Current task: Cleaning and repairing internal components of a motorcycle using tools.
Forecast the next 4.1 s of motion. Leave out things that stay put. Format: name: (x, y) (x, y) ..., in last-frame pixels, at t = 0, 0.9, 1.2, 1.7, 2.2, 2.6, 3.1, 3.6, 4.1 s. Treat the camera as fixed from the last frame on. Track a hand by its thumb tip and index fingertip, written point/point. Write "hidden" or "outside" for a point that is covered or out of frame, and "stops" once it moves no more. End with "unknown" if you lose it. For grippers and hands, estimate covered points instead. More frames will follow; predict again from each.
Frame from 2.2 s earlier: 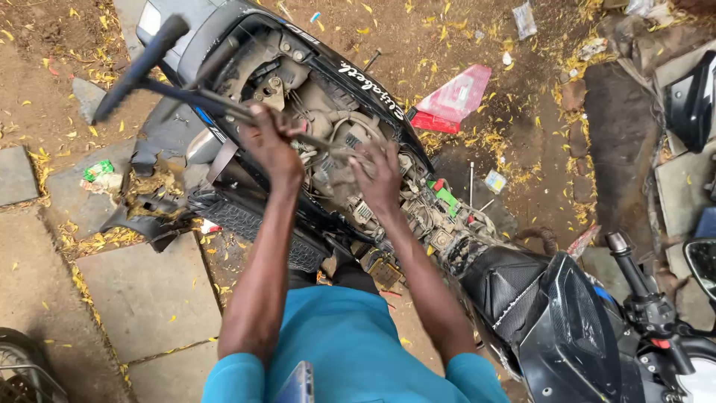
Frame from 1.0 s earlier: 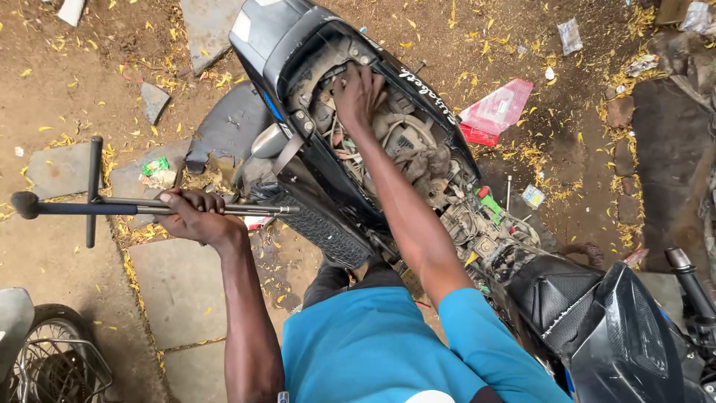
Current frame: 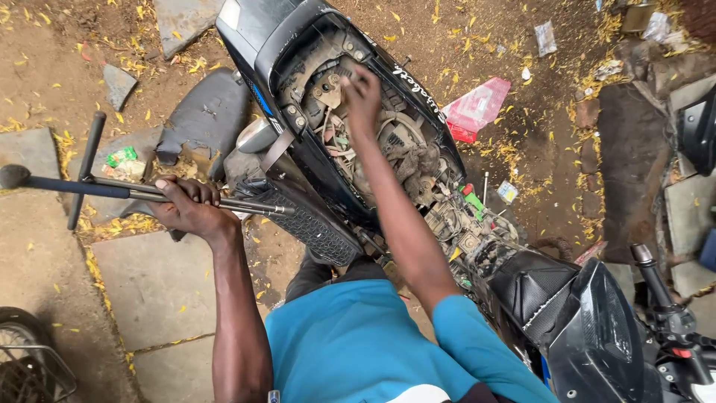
bunch of T-handle socket wrenches: (140, 193) (252, 92) (258, 84) (258, 79) (260, 78) (262, 82) stops
dirty grey-brown rag: (418, 170) (374, 106) (372, 93) (324, 85) (354, 85) (332, 79) (350, 88) (355, 93) (358, 110)
left hand: (156, 180)/(175, 185) (279, 97)/(267, 86) (276, 89)/(253, 80) (275, 84)/(260, 74) (275, 85)/(259, 74) (277, 90)/(260, 77) (279, 92)/(262, 78) (280, 95)/(262, 81) (282, 97)/(266, 84)
right hand: (344, 80)/(356, 68) (378, 103)/(377, 94) (334, 105)/(329, 77) (340, 76)/(339, 72) (336, 71)/(339, 64) (366, 73)/(371, 69) (332, 93)/(327, 81) (383, 79)/(383, 78) (344, 95)/(343, 86)

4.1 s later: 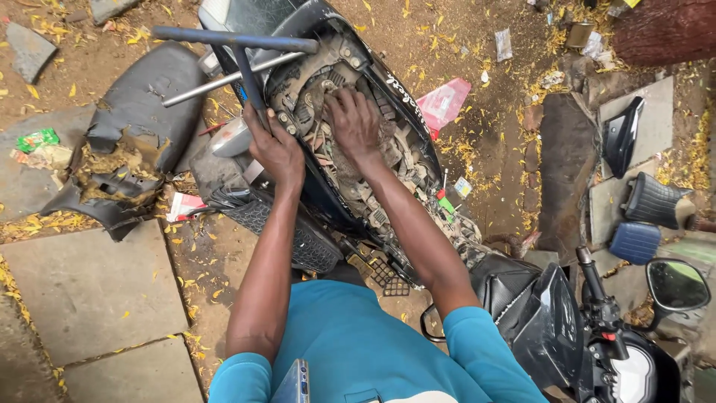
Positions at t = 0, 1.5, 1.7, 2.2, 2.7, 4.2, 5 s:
dirty grey-brown rag: (358, 137) (353, 148) (351, 147) (353, 125) (343, 130) (338, 130) (335, 109)
left hand: (269, 111)/(251, 96) (274, 113)/(257, 97) (276, 115)/(259, 97) (263, 112)/(245, 96) (262, 113)/(245, 97) (260, 112)/(242, 96) (254, 107)/(237, 89)
right hand: (329, 105)/(329, 96) (332, 107)/(326, 93) (331, 110)/(329, 98) (353, 84)/(351, 72) (329, 93)/(320, 86) (320, 92)/(310, 77) (325, 71)/(331, 67)

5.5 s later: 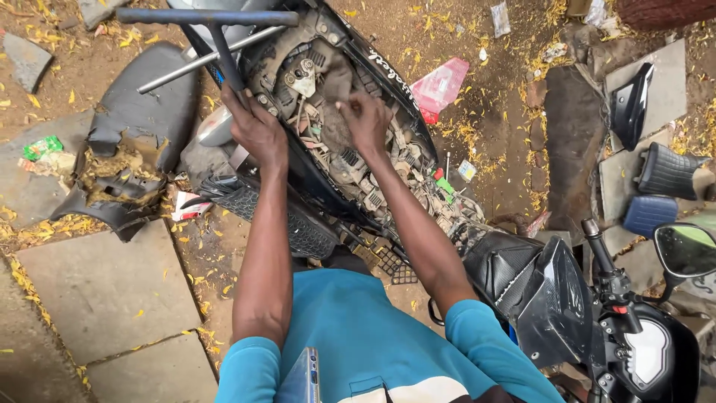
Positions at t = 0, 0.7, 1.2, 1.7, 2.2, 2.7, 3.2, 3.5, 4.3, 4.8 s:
bunch of T-handle socket wrenches: (232, 74) (232, 66) (233, 77) (234, 69) (229, 68) (238, 74) (237, 79) (242, 86) (221, 135) (206, 150)
dirty grey-brown rag: (338, 103) (311, 83) (314, 88) (358, 136) (328, 71) (336, 85) (347, 87) (347, 85) (352, 98) (367, 93)
left hand: (247, 90)/(227, 75) (251, 94)/(229, 75) (251, 97)/(231, 82) (252, 91)/(233, 74) (248, 91)/(233, 76) (255, 93)/(238, 77) (257, 98)/(237, 83) (262, 103)/(242, 87) (235, 129)/(218, 119) (224, 145)/(210, 134)
right hand: (342, 107)/(347, 105) (295, 87)/(286, 67) (299, 81)/(304, 64) (364, 124)/(362, 117) (308, 78)/(320, 48) (312, 94)/(344, 63) (335, 74)/(350, 57) (325, 81)/(326, 60) (374, 80)/(366, 86) (375, 95)/(372, 94)

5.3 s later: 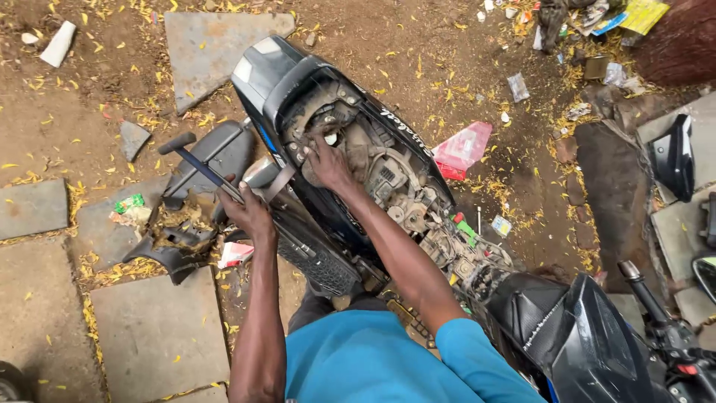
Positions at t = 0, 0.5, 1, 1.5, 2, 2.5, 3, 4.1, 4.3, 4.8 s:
bunch of T-handle socket wrenches: (226, 187) (230, 193) (224, 193) (225, 195) (223, 192) (223, 187) (224, 186) (214, 188) (214, 189) (210, 194)
dirty grey-brown rag: (327, 151) (356, 175) (335, 133) (336, 170) (357, 125) (347, 105) (330, 131) (322, 112) (319, 106) (347, 120)
left hand: (243, 184)/(235, 176) (244, 187)/(236, 181) (241, 186)/(229, 180) (241, 189)/(231, 183) (242, 185)/(231, 178) (241, 182)/(226, 174) (239, 181)/(230, 174) (228, 182)/(222, 177) (230, 183)/(222, 176) (226, 186)/(216, 180)
right hand: (310, 147)/(320, 118) (370, 159)/(365, 156) (296, 164)/(319, 128) (329, 157)/(327, 152) (345, 118)/(349, 98) (341, 99)/(334, 84) (314, 130)/(290, 125) (314, 117)/(306, 99) (312, 109)/(307, 88) (349, 98)/(349, 88)

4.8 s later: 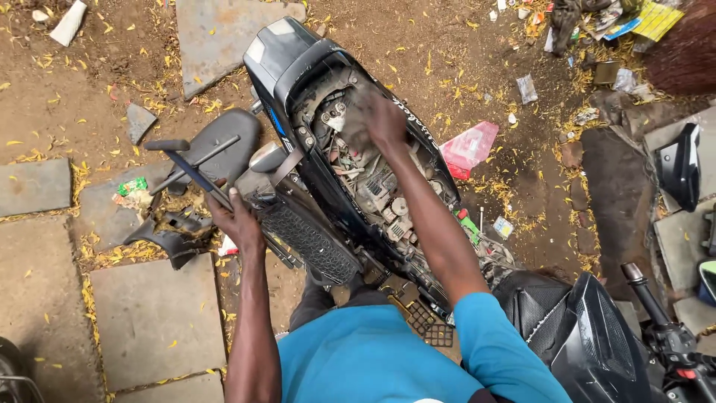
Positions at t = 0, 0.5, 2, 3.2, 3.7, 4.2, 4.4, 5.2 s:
bunch of T-handle socket wrenches: (218, 196) (220, 195) (233, 197) (213, 203) (208, 201) (207, 200) (206, 200) (207, 194)
dirty grey-brown rag: (360, 125) (366, 114) (359, 125) (312, 133) (314, 124) (325, 137) (327, 137) (329, 126)
left hand: (235, 189)/(225, 181) (239, 196)/(228, 186) (252, 194)/(242, 185) (232, 197)/(221, 189) (224, 194)/(216, 187) (224, 196)/(213, 187) (222, 195)/(212, 186) (223, 188)/(214, 181)
right hand: (364, 103)/(364, 93) (363, 108)/(366, 88) (369, 103)/(360, 91) (310, 130)/(302, 110) (312, 115)/(307, 101) (304, 129)/(287, 105) (300, 131)/(286, 106) (338, 109)/(333, 100)

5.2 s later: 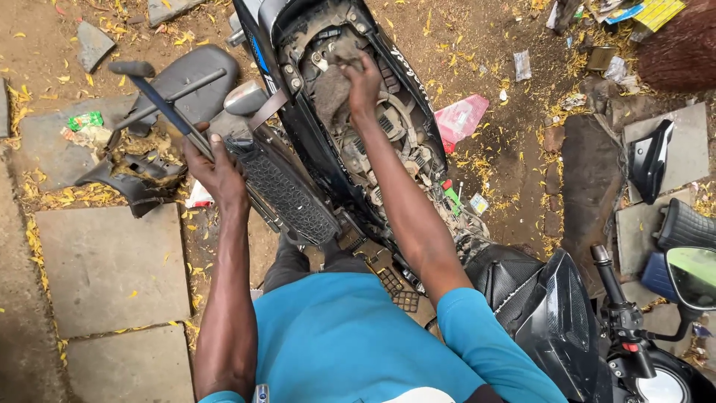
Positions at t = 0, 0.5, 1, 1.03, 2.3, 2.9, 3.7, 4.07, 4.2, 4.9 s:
dirty grey-brown rag: (333, 84) (331, 98) (314, 88) (321, 85) (308, 100) (322, 104) (320, 118) (355, 67) (362, 70) (389, 96)
right hand: (346, 67)/(341, 55) (299, 82)/(293, 51) (312, 71)/(313, 51) (323, 67)/(324, 47) (298, 75)/(292, 60) (303, 80)/(284, 60) (296, 102)/(290, 86) (353, 32)/(357, 15) (352, 35)/(358, 14) (402, 58)/(403, 53)

